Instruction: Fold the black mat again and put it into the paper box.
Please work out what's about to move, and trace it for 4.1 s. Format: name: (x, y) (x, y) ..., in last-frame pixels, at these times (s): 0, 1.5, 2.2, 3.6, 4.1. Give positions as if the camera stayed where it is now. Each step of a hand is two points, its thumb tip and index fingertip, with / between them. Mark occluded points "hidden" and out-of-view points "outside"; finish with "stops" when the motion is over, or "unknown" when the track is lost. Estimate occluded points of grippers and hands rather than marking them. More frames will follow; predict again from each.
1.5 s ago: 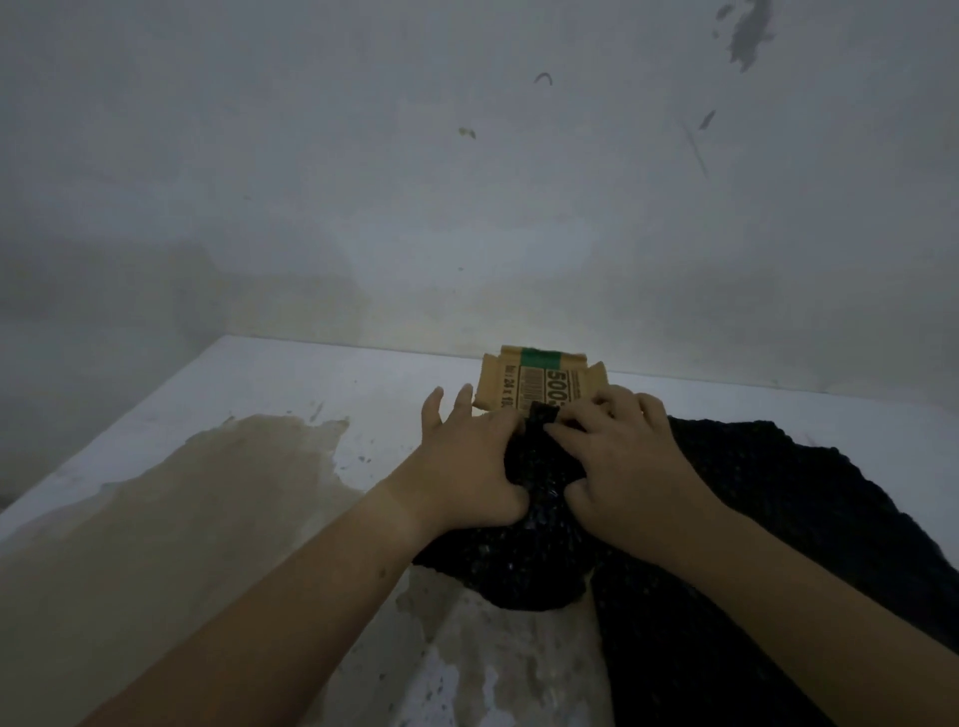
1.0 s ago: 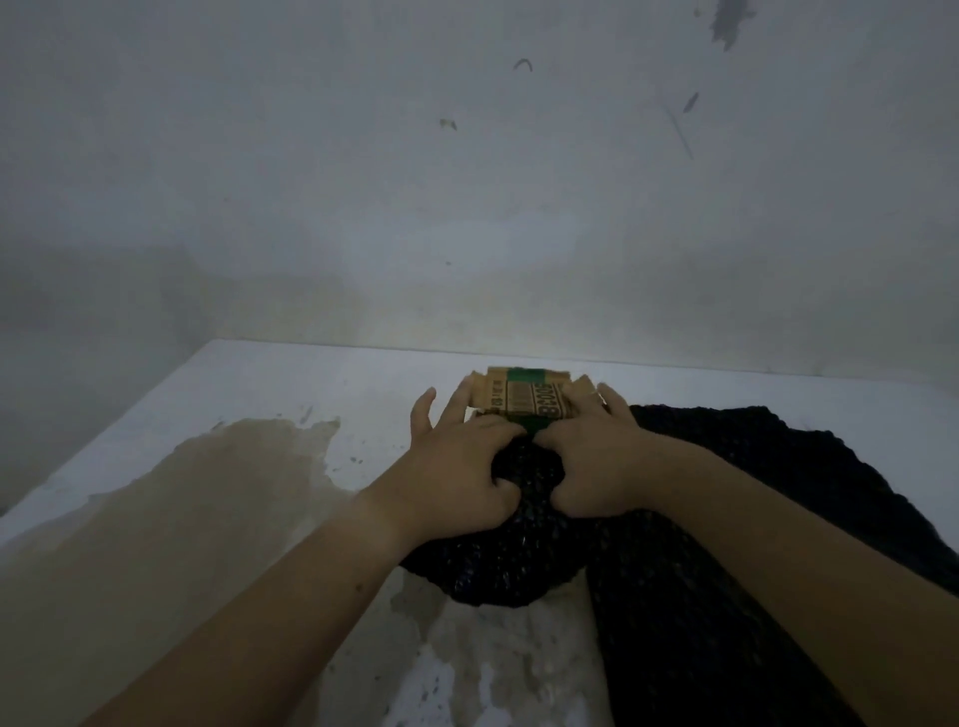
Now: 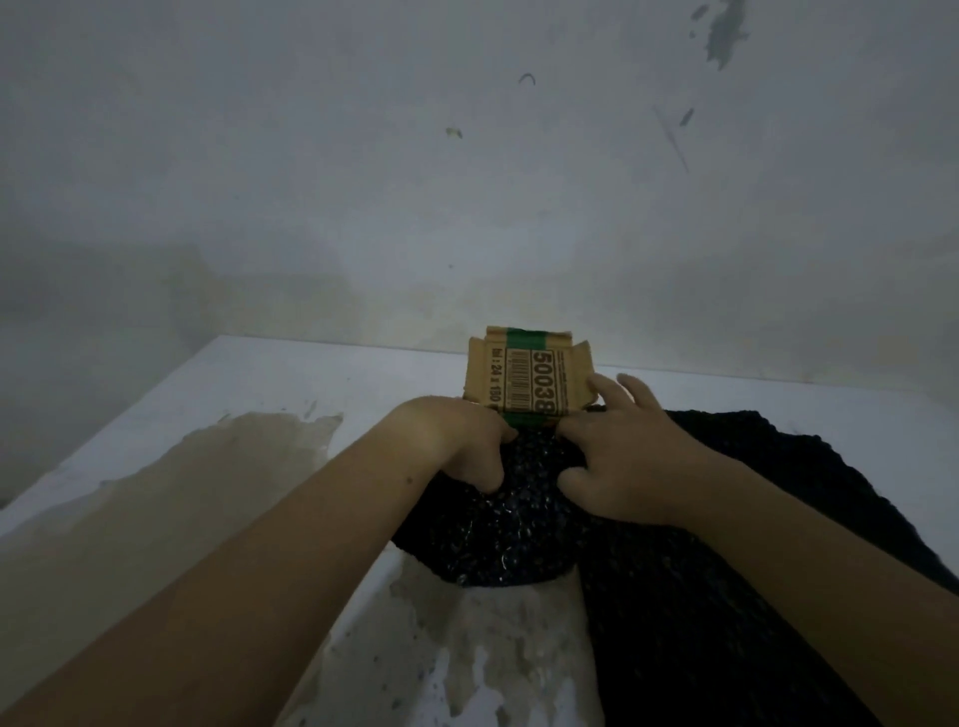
black bubble wrap mat: (520, 502) (525, 478) (525, 466) (530, 460) (531, 460)
left hand: (489, 473)/(521, 427) (506, 511)/(482, 511) (493, 475)/(480, 512) (481, 472)/(482, 454) (486, 483)/(489, 439)
right hand: (559, 468)/(559, 440) (559, 556)/(568, 525) (563, 534)/(558, 534) (568, 534)/(576, 515) (575, 454)/(550, 417)

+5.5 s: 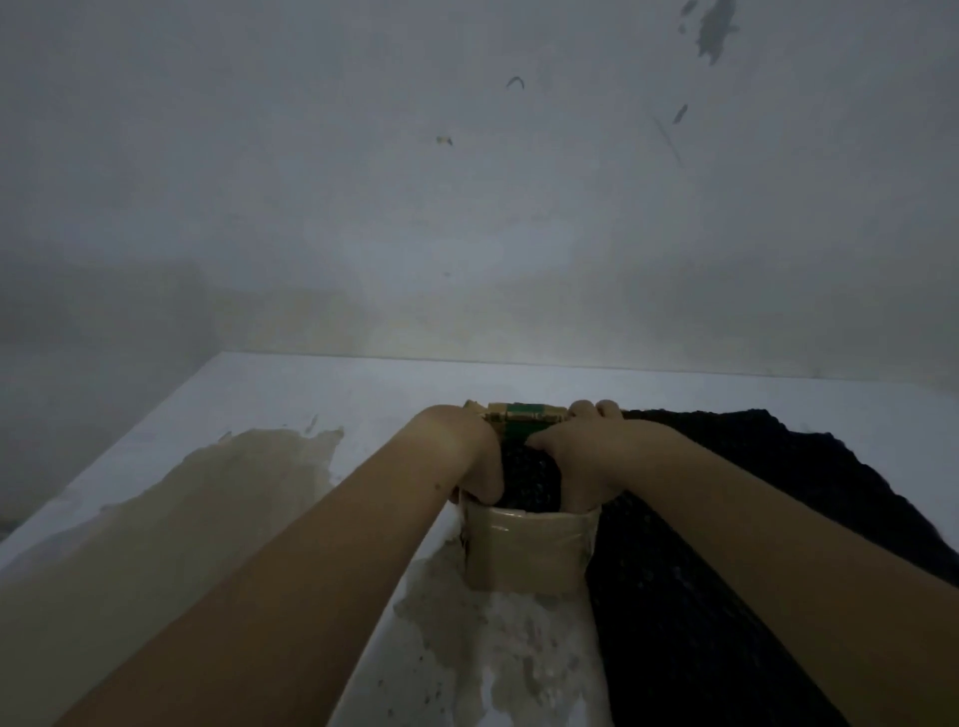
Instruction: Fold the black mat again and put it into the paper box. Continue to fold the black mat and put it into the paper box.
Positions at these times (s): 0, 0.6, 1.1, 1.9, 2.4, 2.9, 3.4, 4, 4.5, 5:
black bubble wrap mat: (742, 577) (742, 577) (742, 577) (742, 577) (854, 615) (903, 625) (954, 655) (761, 566) (529, 548) (515, 503)
left hand: (486, 487)/(482, 476) (482, 492)/(486, 462) (492, 505)/(507, 449) (705, 601)/(701, 588) (663, 611)/(626, 579) (724, 542)/(691, 523) (756, 534)/(797, 538) (416, 379)/(476, 374) (443, 509)/(435, 459) (529, 558)/(510, 504)
right hand: (557, 519)/(518, 435) (567, 483)/(553, 455) (545, 519)/(541, 437) (721, 523)/(704, 443) (891, 600)/(911, 588) (908, 600)/outside (956, 611)/outside (832, 485)/(844, 519) (653, 522)/(657, 482) (533, 586)/(561, 513)

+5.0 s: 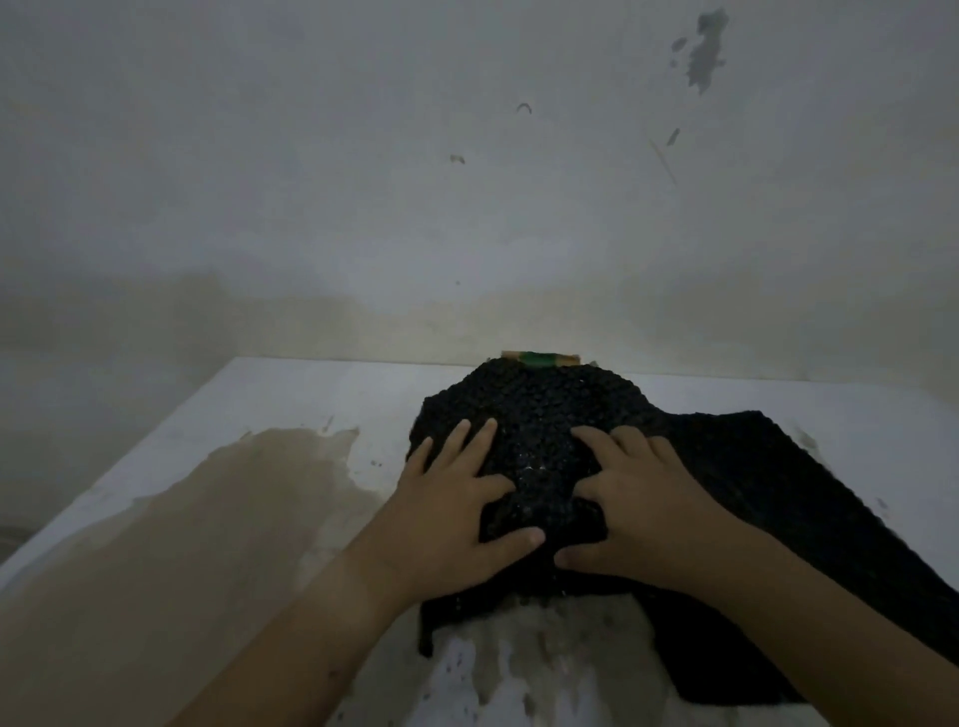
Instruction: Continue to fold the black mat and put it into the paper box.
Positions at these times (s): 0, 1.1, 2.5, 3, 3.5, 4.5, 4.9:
black bubble wrap mat: (539, 465) (542, 441) stops
left hand: (544, 531)/(523, 488) (494, 477)/(496, 483) (508, 517)/(534, 492) (504, 489)/(515, 478) (503, 508)/(520, 489) (514, 533)/(489, 516) (510, 463)/(488, 438)
right hand: (547, 558)/(570, 498) (584, 476)/(581, 490) (600, 488)/(589, 487) (591, 467)/(588, 480) (587, 536)/(572, 511) (596, 521)/(574, 497) (613, 509)/(605, 454)

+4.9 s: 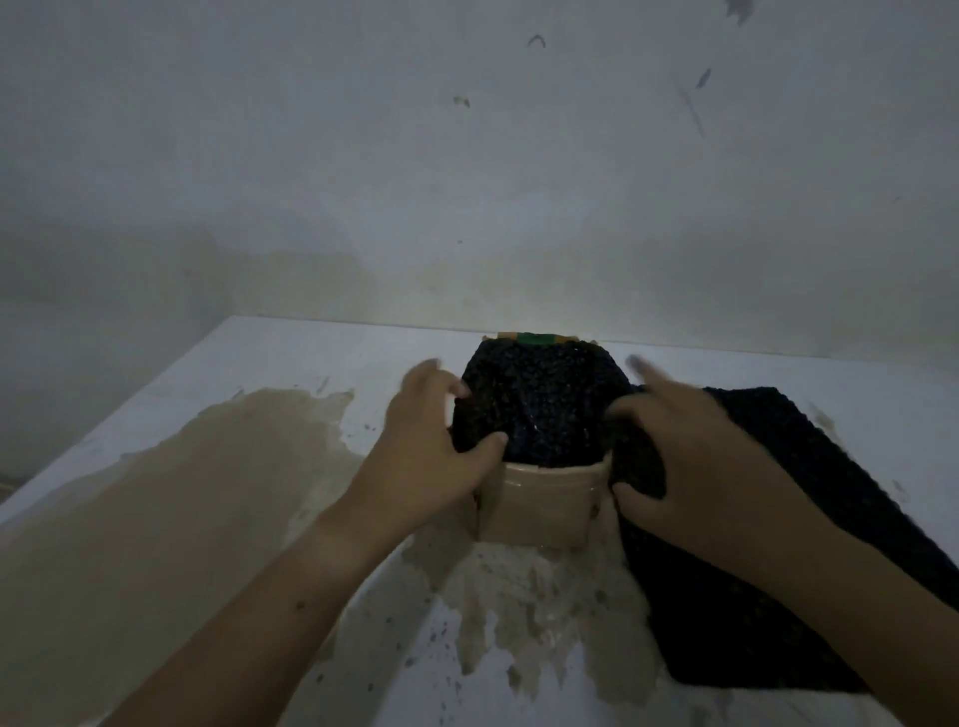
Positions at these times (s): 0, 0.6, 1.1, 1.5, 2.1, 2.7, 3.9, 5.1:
black bubble wrap mat: (541, 405) (552, 404) (549, 397) (544, 399) (547, 404) (541, 408) (533, 425) (545, 432)
left hand: (504, 433)/(482, 406) (508, 434)/(511, 402) (519, 431)/(494, 414) (515, 433)/(491, 439) (487, 454)/(494, 428) (499, 460)/(490, 424) (539, 453)/(519, 427) (533, 437)/(521, 396)
right hand: (612, 485)/(607, 427) (608, 478)/(582, 431) (607, 485)/(596, 462) (619, 446)/(602, 433) (622, 492)/(590, 462) (577, 449)/(567, 394) (565, 456)/(537, 404) (590, 452)/(580, 438)

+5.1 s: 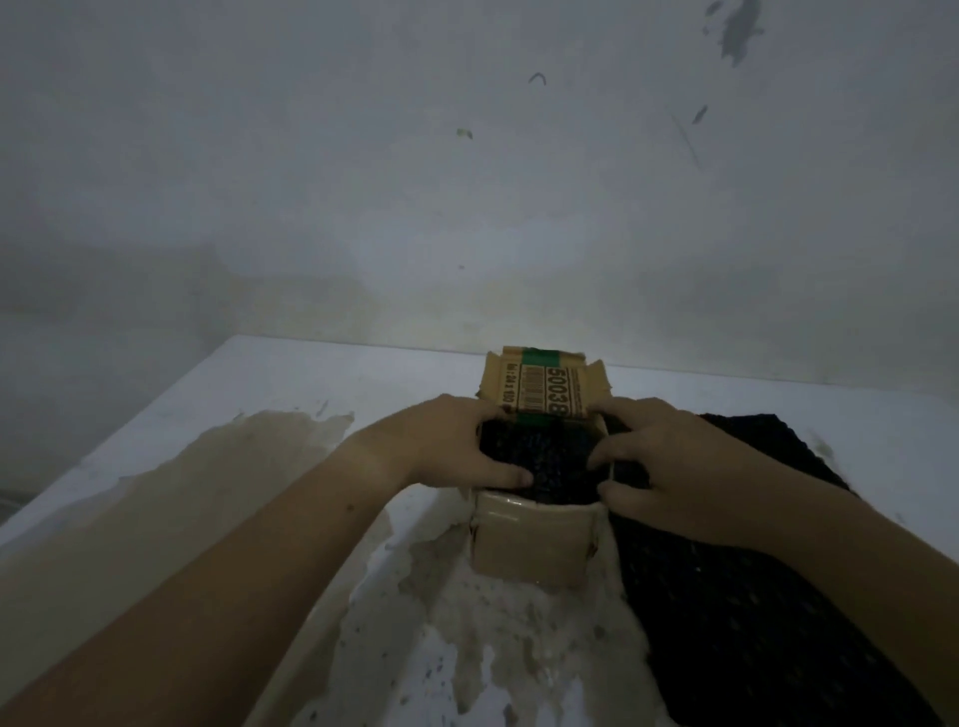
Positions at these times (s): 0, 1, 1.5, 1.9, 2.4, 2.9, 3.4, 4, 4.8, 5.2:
left hand: (533, 467)/(521, 424) (482, 452)/(487, 434) (481, 459)/(492, 441) (509, 491)/(524, 425) (505, 467)/(533, 420) (505, 489)/(505, 433) (507, 484)/(511, 443) (533, 458)/(527, 429) (496, 474)/(505, 452) (498, 489)/(517, 451)
right hand: (590, 484)/(579, 468) (563, 515)/(582, 431) (560, 541)/(564, 434) (557, 518)/(562, 419) (573, 535)/(566, 420) (574, 522)/(627, 507) (570, 465)/(612, 483) (532, 451)/(535, 422) (592, 452)/(567, 432) (564, 505)/(535, 426)

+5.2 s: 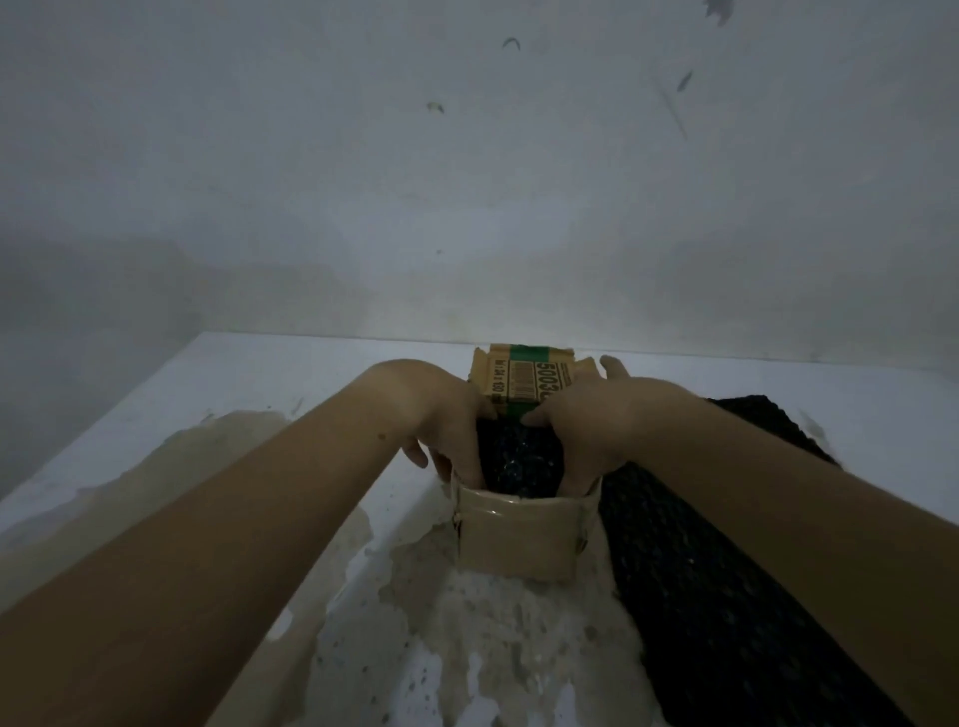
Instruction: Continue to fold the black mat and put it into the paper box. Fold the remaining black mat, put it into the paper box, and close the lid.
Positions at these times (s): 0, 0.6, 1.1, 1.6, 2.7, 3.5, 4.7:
black bubble wrap mat: (520, 459) (540, 457) (530, 457) (530, 457) hidden hidden hidden
black bubble wrap mat: (712, 547) (712, 547) (784, 565) (823, 583) (520, 491) (521, 476) (544, 469)
left hand: (479, 488)/(500, 446) (518, 472)/(519, 396) (718, 592)/(667, 569) (671, 581)/(648, 538) (379, 453)/(376, 422) (498, 527)/(494, 493) (500, 517)/(491, 516)
right hand: (549, 502)/(519, 419) (571, 490)/(554, 402) (878, 523)/(904, 504) (941, 576)/(956, 601) (638, 487)/(638, 460) (544, 572)/(566, 512) (612, 557)/(590, 502)

